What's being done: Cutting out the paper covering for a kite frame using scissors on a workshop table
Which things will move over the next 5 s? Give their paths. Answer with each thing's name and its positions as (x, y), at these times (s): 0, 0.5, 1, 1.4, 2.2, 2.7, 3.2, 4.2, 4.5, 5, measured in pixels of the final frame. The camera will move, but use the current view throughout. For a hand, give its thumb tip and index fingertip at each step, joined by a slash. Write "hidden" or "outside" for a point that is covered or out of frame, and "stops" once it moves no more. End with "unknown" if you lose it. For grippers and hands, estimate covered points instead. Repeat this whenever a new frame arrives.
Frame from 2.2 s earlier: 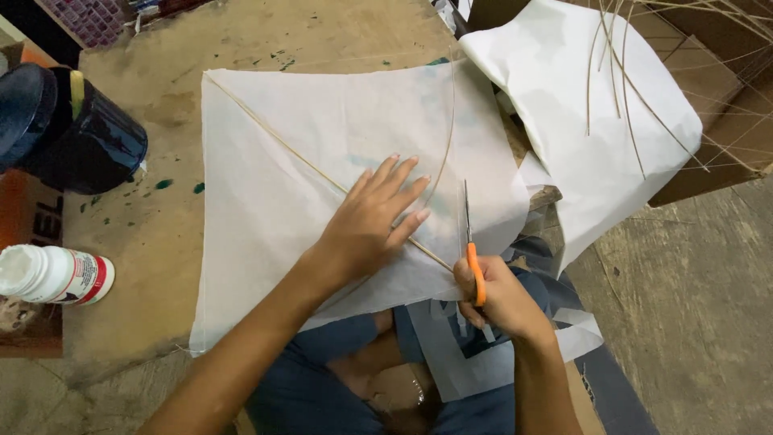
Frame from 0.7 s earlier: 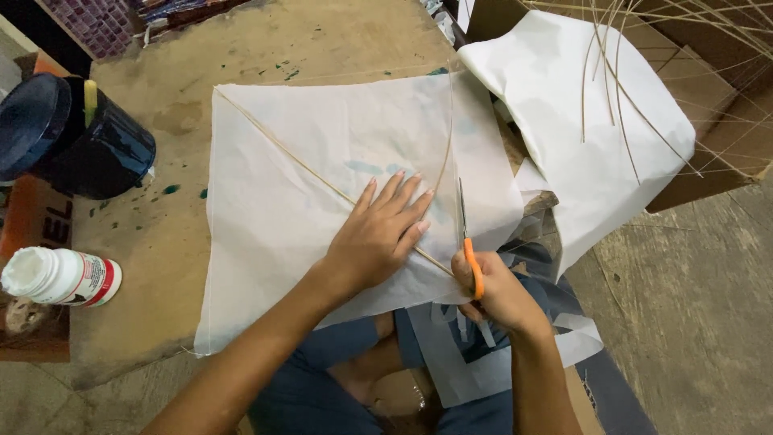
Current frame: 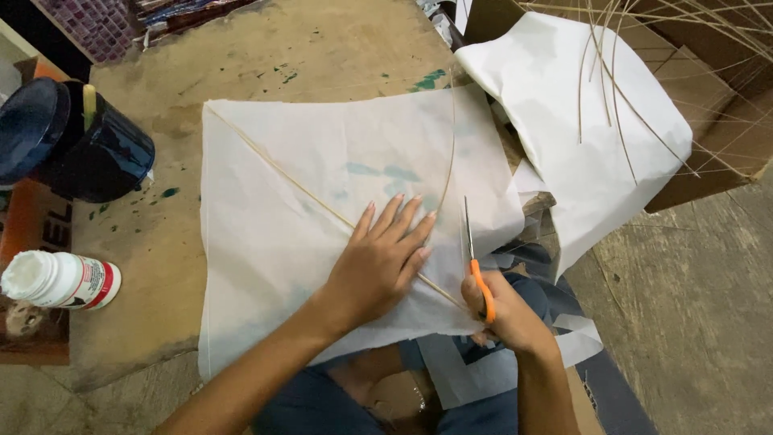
white paper kite with bamboo frame: (350, 225) (349, 235) (349, 237) (349, 235) (348, 235) (348, 234) (348, 241) (346, 257) stops
left hand: (428, 250)/(436, 215) (432, 242)/(434, 206) (439, 237)/(447, 201) (439, 238)/(447, 203) (439, 239)/(447, 200) (440, 240)/(446, 200) (440, 247)/(448, 206) (445, 268)/(451, 226) (443, 260)/(449, 219) (449, 248)/(452, 203)
right hand: (453, 278)/(468, 319) (458, 281)/(476, 322) (456, 285)/(480, 315) (460, 277)/(482, 310) (455, 275)/(478, 303) (453, 267)/(475, 298) (449, 272)/(472, 299) (454, 269)/(476, 303) (458, 268)/(476, 304) (460, 270)/(482, 304)

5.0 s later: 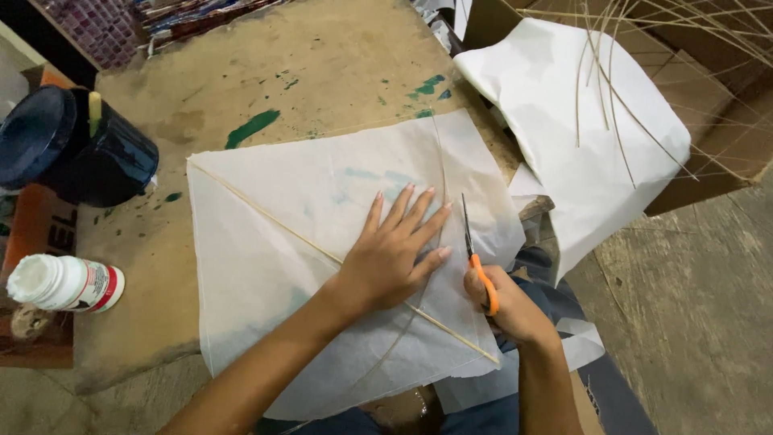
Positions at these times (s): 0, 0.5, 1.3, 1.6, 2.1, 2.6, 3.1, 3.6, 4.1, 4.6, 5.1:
orange-handled scissors: (475, 257) (474, 256) (472, 254) (472, 253) (475, 255) (474, 254) (475, 254) (476, 252) (483, 272) (475, 282) (473, 278)
left hand: (448, 250)/(452, 206) (448, 255)/(446, 206) (451, 262)/(448, 214) (452, 266)/(449, 216) (450, 268)/(449, 219) (451, 270)/(450, 220) (451, 274)/(450, 223) (449, 270)/(450, 221) stops
right hand: (460, 272)/(482, 306) (459, 276)/(482, 307) (453, 270)/(478, 303) (455, 269)/(479, 302) (461, 269)/(483, 308) (462, 266)/(481, 303) (458, 270)/(481, 303) (461, 269)/(488, 300) (475, 287)/(494, 323) (459, 299)/(488, 326) (453, 295)/(488, 318)

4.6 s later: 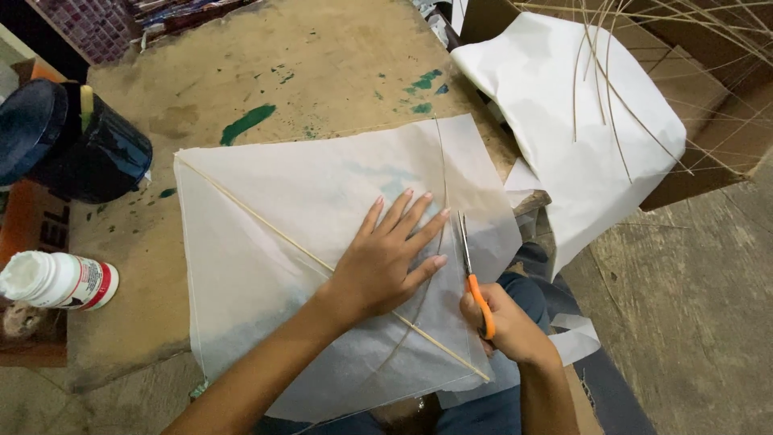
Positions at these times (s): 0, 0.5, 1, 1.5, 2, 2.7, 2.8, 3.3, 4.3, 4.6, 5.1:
orange-handled scissors: (471, 278) (469, 274) (467, 268) (467, 260) (466, 253) (464, 245) (463, 246) (465, 242) (470, 249) (471, 247) (467, 239)
left hand: (444, 261)/(448, 213) (443, 261)/(448, 212) (443, 262)/(448, 212) (444, 258)/(445, 212) (445, 259)/(446, 213) (442, 259)/(440, 214) (442, 258)/(440, 215) (443, 259)/(442, 208) (442, 291)/(451, 239) (447, 292)/(453, 234) (441, 274)/(450, 215)
right hand: (455, 295)/(484, 321) (449, 291)/(484, 314) (449, 285)/(482, 310) (446, 277)/(468, 314) (445, 273)/(470, 300) (443, 262)/(464, 293) (439, 262)/(464, 291) (440, 260)/(465, 291) (454, 263)/(472, 300) (453, 263)/(474, 295) (451, 251)/(469, 289)

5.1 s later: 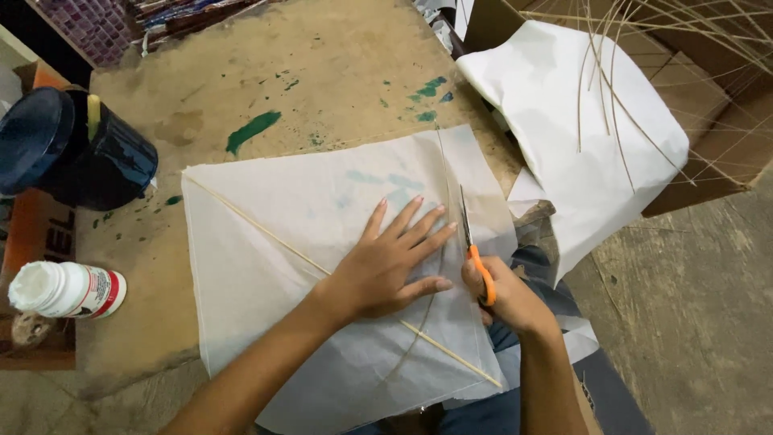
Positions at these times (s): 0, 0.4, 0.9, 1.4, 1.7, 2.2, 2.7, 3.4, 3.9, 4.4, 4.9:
orange-handled scissors: (472, 249) (484, 270) (494, 282) (491, 271) (486, 280) (477, 285) (475, 289) (474, 290) (475, 290) (472, 285) (473, 282)
left hand: (448, 285)/(457, 226) (451, 295)/(462, 235) (442, 312)/(468, 258) (456, 295)/(476, 234) (444, 313)/(468, 250) (444, 314)/(466, 246) (443, 314)/(464, 246) (444, 307)/(464, 247) (441, 300)/(464, 247) stops
right hand: (457, 261)/(474, 298) (469, 284)/(489, 321) (485, 292)/(470, 320) (480, 279)/(489, 342) (475, 290)/(484, 349) (463, 296)/(473, 356) (461, 298)/(467, 353) (459, 299)/(465, 357) (457, 298)/(468, 347) (457, 295)/(462, 346) (459, 289)/(463, 349)

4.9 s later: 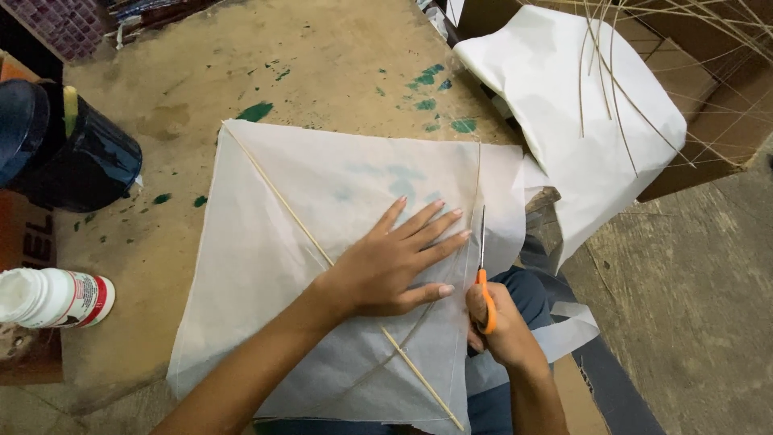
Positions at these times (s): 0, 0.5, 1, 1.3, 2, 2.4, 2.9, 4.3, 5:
orange-handled scissors: (482, 273) (484, 277) (484, 274) (482, 274) (482, 266) (483, 262) (484, 254) (485, 236) (488, 229)
right hand: (468, 281)/(474, 341) (473, 287)/(480, 349) (470, 285)/(477, 340) (468, 286)/(473, 336) (470, 277)/(472, 333) (471, 274)/(471, 328) (474, 262)/(476, 310) (477, 245)/(482, 280) (481, 235)/(488, 272)

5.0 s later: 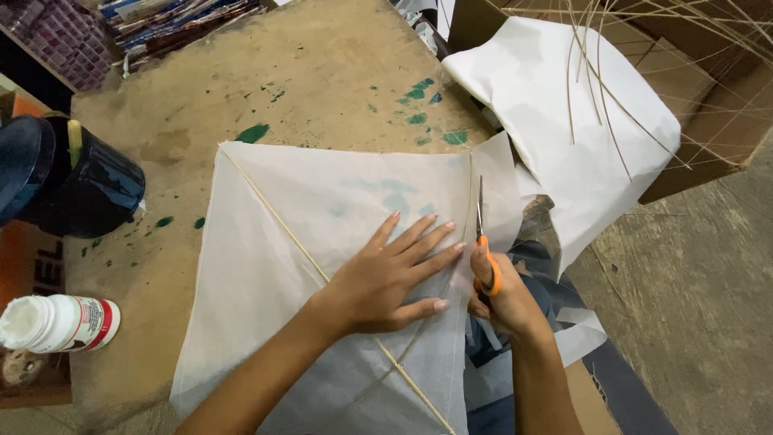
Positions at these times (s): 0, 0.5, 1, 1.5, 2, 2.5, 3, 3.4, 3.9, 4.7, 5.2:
orange-handled scissors: (482, 239) (484, 245) (485, 262) (482, 265) (485, 274) (487, 276) (495, 273) (499, 267) (495, 256) stops
white paper kite with bamboo frame: (341, 290) (339, 290) (342, 290) (343, 295) (344, 303) stops
left hand: (446, 306)/(463, 247) (443, 309)/(461, 250) (406, 269)/(399, 210) (398, 294)/(410, 223) (395, 322)/(422, 251) (402, 344)/(430, 271) (412, 334)/(438, 272) (443, 257)/(449, 201) (463, 241)/(476, 185) (445, 221)/(447, 165) (453, 238)/(443, 179)
right hand: (474, 246)/(485, 283) (476, 253)/(490, 306) (476, 273)/(485, 321) (471, 275)/(484, 322) (472, 281)/(497, 347) (478, 284)/(494, 349) (483, 282)/(496, 325) (487, 281)/(508, 318) (483, 257)/(493, 308) stops

